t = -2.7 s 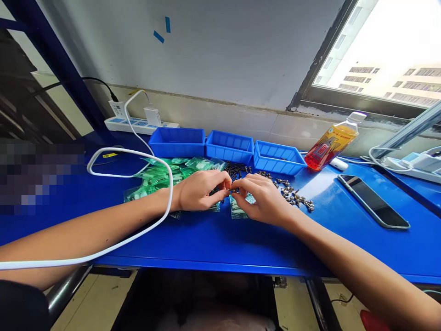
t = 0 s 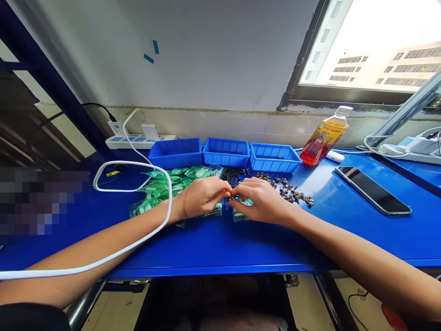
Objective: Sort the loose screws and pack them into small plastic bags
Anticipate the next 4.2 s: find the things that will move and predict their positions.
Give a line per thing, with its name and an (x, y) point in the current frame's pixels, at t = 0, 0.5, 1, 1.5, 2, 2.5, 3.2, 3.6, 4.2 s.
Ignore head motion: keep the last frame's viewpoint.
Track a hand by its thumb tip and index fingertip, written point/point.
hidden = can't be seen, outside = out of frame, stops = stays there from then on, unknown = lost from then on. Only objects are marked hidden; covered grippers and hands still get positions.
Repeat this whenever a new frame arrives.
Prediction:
left hand: (227, 192)/(230, 197) (224, 193)/(229, 196) (226, 195)/(228, 197) (224, 197)/(228, 201) (223, 198)/(223, 203) (222, 201)/(225, 206) (226, 200)/(227, 205) (225, 197)/(227, 203) (227, 194)/(226, 200)

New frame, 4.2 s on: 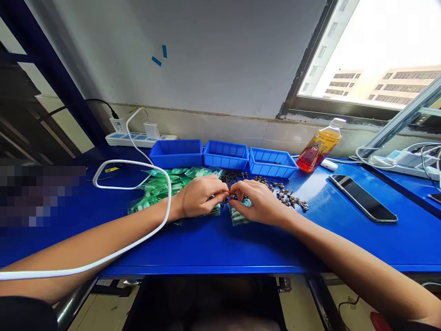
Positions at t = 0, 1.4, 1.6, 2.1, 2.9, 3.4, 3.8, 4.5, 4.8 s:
right hand: (229, 201)/(230, 197) (232, 196)/(233, 198) (231, 197)/(231, 196) (231, 196)/(230, 197) (234, 192)/(232, 193) (231, 198)/(231, 193) stops

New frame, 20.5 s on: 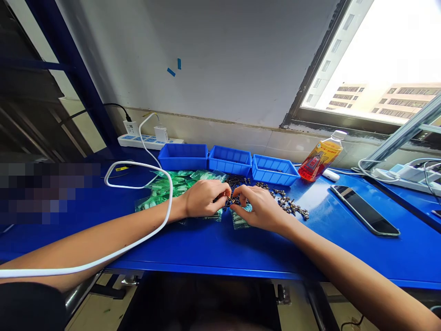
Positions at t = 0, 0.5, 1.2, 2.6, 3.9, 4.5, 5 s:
right hand: (231, 206)/(232, 200) (235, 201)/(233, 202) (232, 208)/(233, 206) (238, 195)/(236, 198) stops

